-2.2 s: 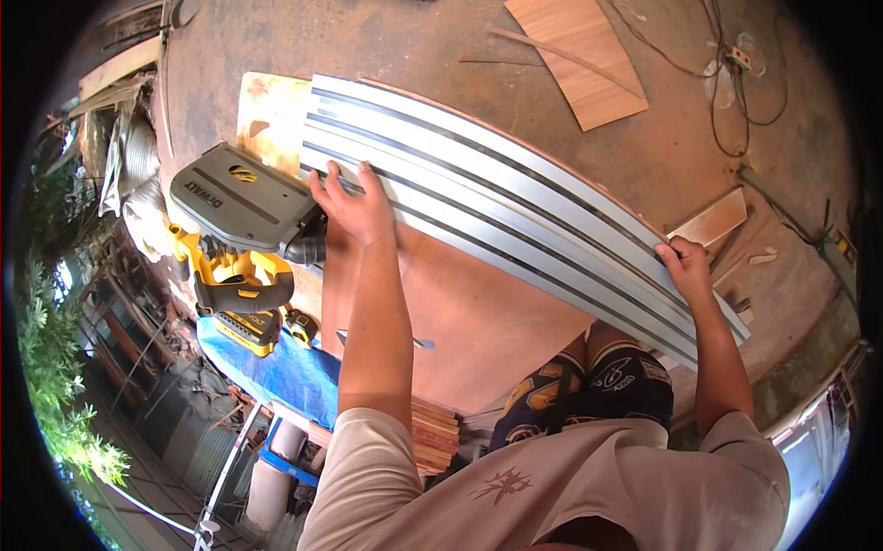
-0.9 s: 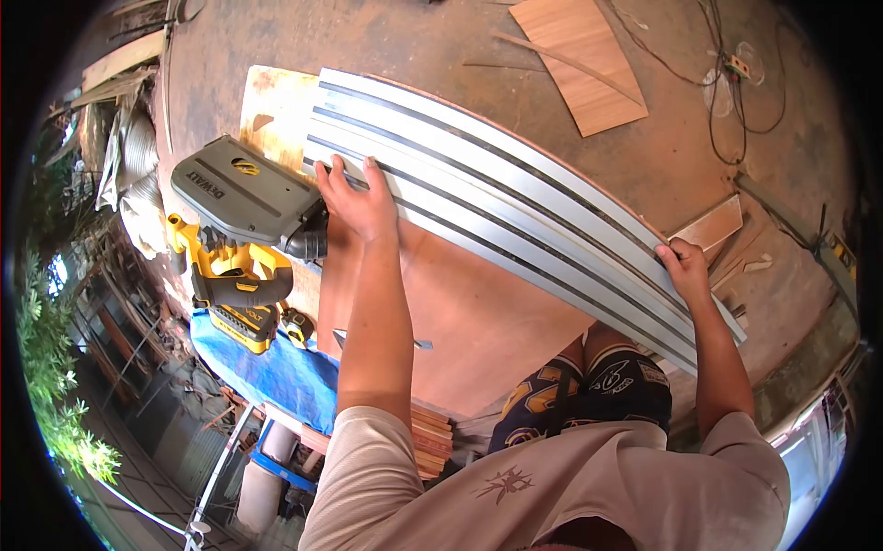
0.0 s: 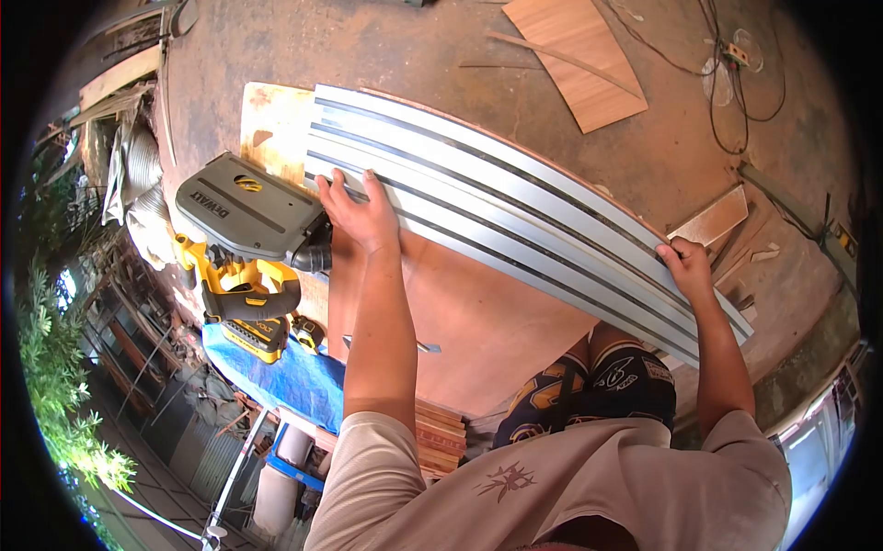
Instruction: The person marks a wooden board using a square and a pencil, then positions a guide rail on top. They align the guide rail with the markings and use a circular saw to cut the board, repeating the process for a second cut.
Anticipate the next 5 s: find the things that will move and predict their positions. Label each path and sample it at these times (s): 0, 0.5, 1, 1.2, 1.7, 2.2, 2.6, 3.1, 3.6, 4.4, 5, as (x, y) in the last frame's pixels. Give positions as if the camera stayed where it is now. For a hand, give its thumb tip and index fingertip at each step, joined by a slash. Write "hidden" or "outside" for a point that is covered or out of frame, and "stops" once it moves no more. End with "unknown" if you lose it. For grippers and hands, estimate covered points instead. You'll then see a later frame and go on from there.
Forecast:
silver guide rail with black stripes: (535, 223) (536, 226) (539, 228) (541, 230) (541, 227) (541, 227) (537, 211) (502, 192) (479, 177) (502, 194) (525, 212)
right hand: (657, 248)/(675, 260) (658, 248)/(674, 260) (657, 249)/(669, 258) (657, 249)/(669, 258) (657, 247)/(668, 249) (522, 259)/(506, 219) (415, 201)/(396, 158) (415, 200)/(393, 155) (414, 198)/(392, 153) (414, 196)/(395, 153) (582, 207)/(583, 166)

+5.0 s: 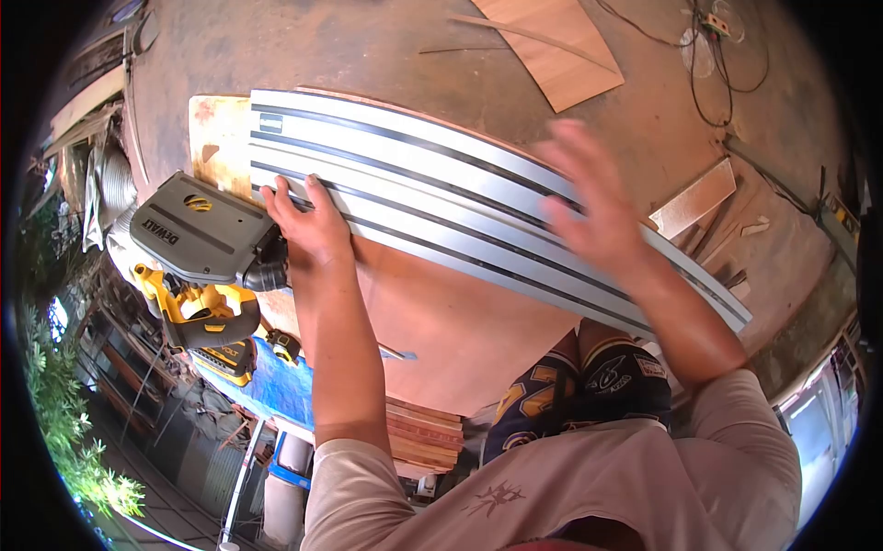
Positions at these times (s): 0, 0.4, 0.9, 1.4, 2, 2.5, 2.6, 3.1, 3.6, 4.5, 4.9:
silver guide rail with black stripes: (490, 204) (491, 210) (497, 204) (498, 198) (507, 210) (517, 216) (520, 221) (531, 226) (539, 235) (549, 247) (529, 198)
right hand: (549, 197)/(546, 148) (650, 245)/(660, 244) (647, 242)/(663, 253) (646, 242)/(660, 252) (648, 243)/(658, 250) (648, 243)/(658, 244) (647, 243)/(657, 240) (647, 242)/(650, 212) (646, 206)/(641, 186) (469, 272)/(458, 240) (455, 275)/(428, 239)

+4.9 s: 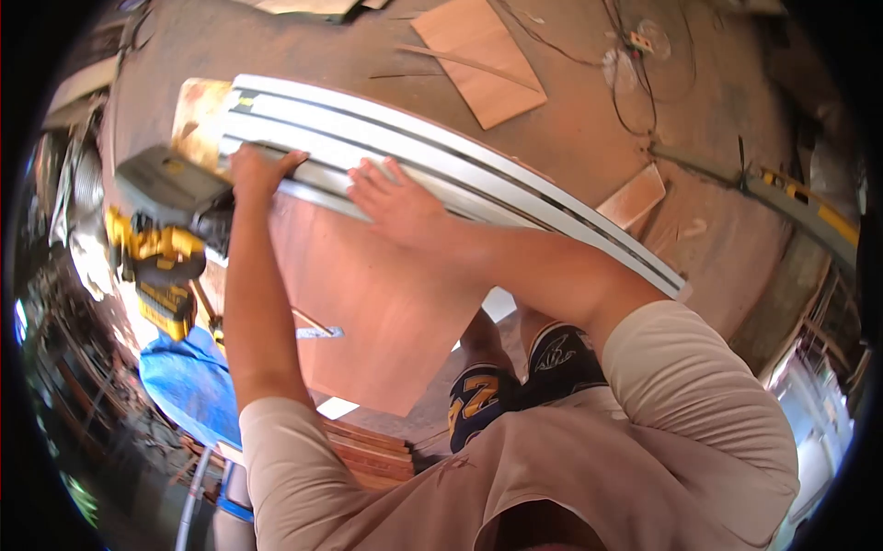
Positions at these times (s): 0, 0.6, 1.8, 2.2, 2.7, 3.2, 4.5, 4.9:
silver guide rail with black stripes: (448, 186) (478, 165) (470, 160) (457, 157) stops
yellow and grey DeWalt circular saw: (166, 234) (166, 234) (166, 234) (166, 234) (150, 276) (150, 261) (262, 445) (534, 426)
left hand: (298, 159)/(254, 149) (395, 374)/(373, 363) (290, 296)/(262, 295) (278, 295)/(254, 298) (277, 297)/(255, 296) (281, 295)/(259, 294) (279, 298)/(257, 297) (279, 289)/(254, 293)
right hand: (373, 225)/(352, 189) (368, 243)/(336, 200) (345, 234)/(341, 201) (176, 244)/(174, 200) (143, 273)/(138, 243) (157, 273)/(147, 251) (319, 518)/(302, 469) (567, 497)/(579, 461)

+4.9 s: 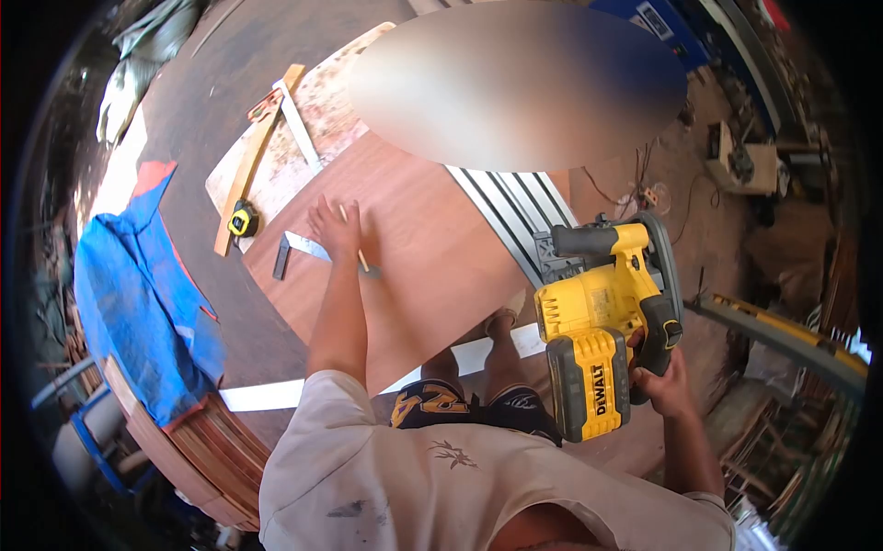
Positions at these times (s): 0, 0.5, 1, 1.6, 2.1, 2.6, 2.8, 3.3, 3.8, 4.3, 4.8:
silver guide rail with black stripes: (524, 220) (577, 215) (576, 202) (570, 182) (574, 173) (568, 167) (563, 163) (513, 172) (500, 181) (491, 183) (489, 168)
yellow and grey DeWalt circular saw: (607, 314) (603, 321) (591, 295) (580, 280) (570, 280) (573, 276) (581, 272) (574, 252) stops
left hand: (358, 204)/(327, 195) (491, 188)/(483, 128) (491, 192)/(487, 132) (491, 192)/(488, 132) (495, 194)/(492, 132) (497, 194)/(490, 131) (498, 194)/(490, 133) (496, 188)/(484, 135) (485, 157)/(470, 139) (470, 165)/(460, 155) (409, 144)/(411, 144)
right hand: (633, 373)/(638, 339) (641, 372)/(635, 338) (639, 342)/(630, 306) (635, 327)/(620, 294) (627, 327)/(615, 294) (633, 322)/(616, 293) (654, 302)/(636, 276) (460, 129)/(462, 108) (449, 146)/(451, 109) (451, 149)/(452, 112) (446, 155)/(450, 113)

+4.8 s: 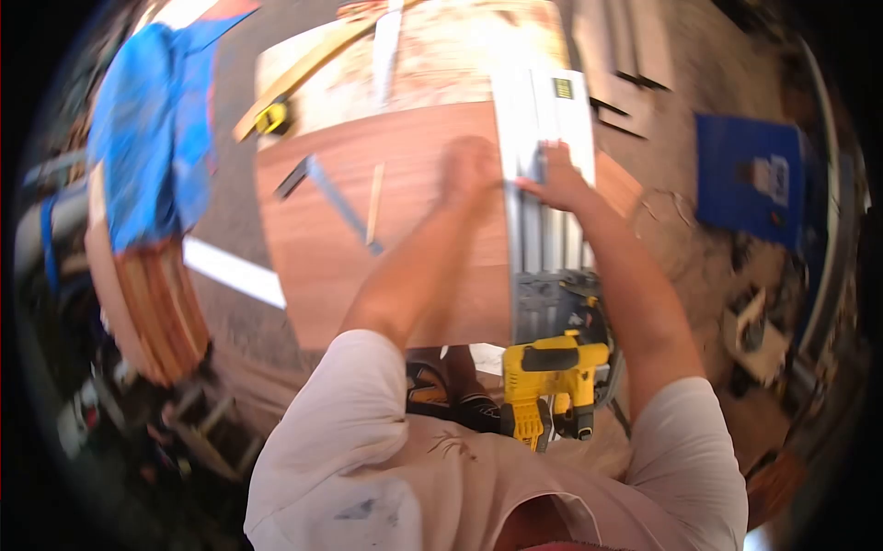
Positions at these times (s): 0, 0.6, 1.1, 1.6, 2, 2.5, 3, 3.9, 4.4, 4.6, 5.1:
silver guide rail with black stripes: (549, 255) (556, 242) (564, 227) (560, 231) (565, 228) (567, 231) (566, 235) (563, 241) stops
left hand: (489, 153)/(490, 153) (537, 93)/(508, 64) (534, 89)/(508, 66) (532, 88)/(508, 65) (535, 91)/(554, 82) (556, 150)/(558, 85) (554, 150)/(574, 92) unknown
right hand: (517, 185)/(549, 142) (522, 183)/(556, 142) (598, 153)/(604, 150) (589, 153)/(579, 164) (587, 154)/(578, 166) (587, 155)/(580, 168) (588, 153)/(579, 163) (576, 162)/(576, 158) (582, 155)/(571, 156) (579, 149)/(575, 151) (572, 161)/(569, 161)

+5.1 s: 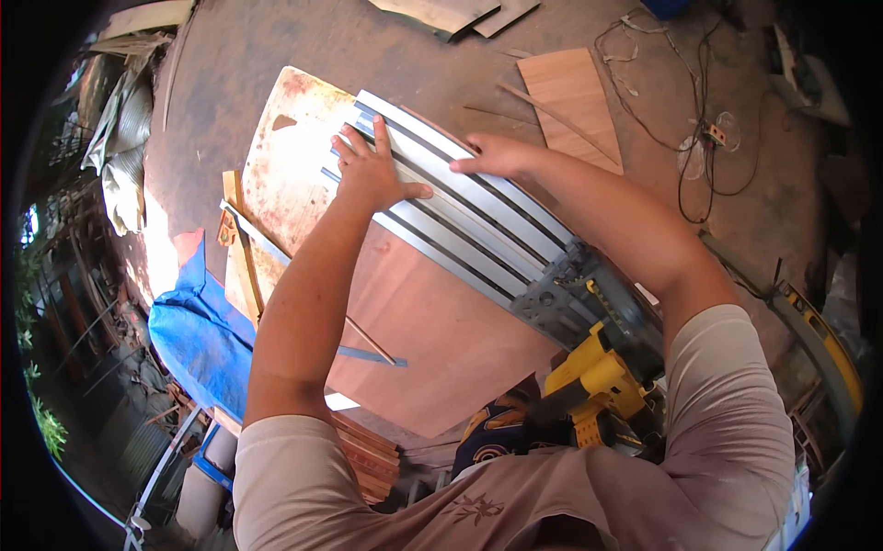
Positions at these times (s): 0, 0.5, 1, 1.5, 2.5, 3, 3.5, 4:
silver guide rail with black stripes: (517, 249) (518, 268) (526, 277) (530, 291) (536, 268) (542, 281) (538, 286) (527, 292)
yellow and grey DeWalt circular saw: (593, 358) (593, 358) (593, 358) (593, 358) (596, 361) (606, 371) (609, 377) (607, 383)
left hand: (425, 196)/(375, 119) (425, 195)/(374, 118) (433, 197)/(386, 146) (465, 234)/(409, 166) (464, 236)/(412, 164) (461, 234)/(413, 164) (456, 234)/(415, 164) (443, 233)/(409, 162)
right hand: (449, 170)/(462, 154) (486, 251)/(443, 211) (513, 267)/(449, 234) (501, 288)/(475, 251) (642, 434)/(647, 410) (652, 441)/(655, 413) (660, 461)/(659, 414) (659, 458)/(660, 419)

